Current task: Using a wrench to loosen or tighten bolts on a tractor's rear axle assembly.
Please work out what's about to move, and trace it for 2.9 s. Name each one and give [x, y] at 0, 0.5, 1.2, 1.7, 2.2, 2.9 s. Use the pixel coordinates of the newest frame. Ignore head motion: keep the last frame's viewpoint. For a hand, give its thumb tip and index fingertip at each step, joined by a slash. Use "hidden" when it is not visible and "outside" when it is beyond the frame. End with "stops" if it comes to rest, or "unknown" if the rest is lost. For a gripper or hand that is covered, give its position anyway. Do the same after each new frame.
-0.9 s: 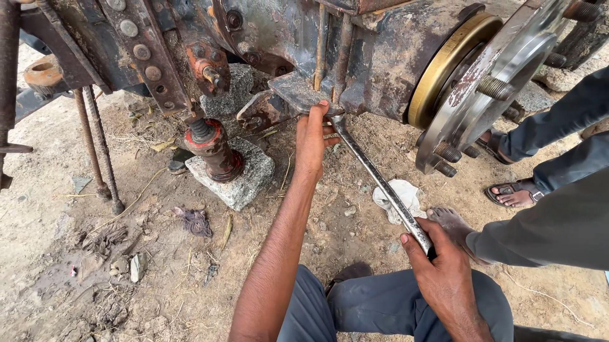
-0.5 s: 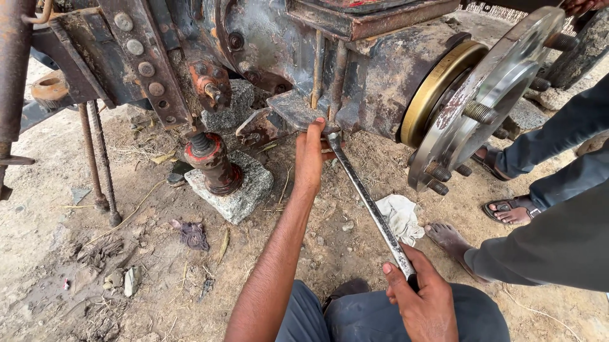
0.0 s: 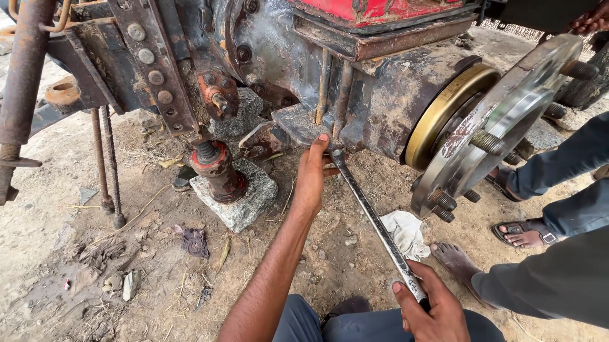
long silver ring wrench: [378, 224] [386, 221] [401, 197] [398, 196] [385, 195] [377, 183]
right hand: [395, 285]/[404, 268] [420, 282]/[425, 257] [455, 227]/[456, 216] [454, 229]/[453, 220] [449, 230]/[442, 225] [439, 208]/[433, 211]

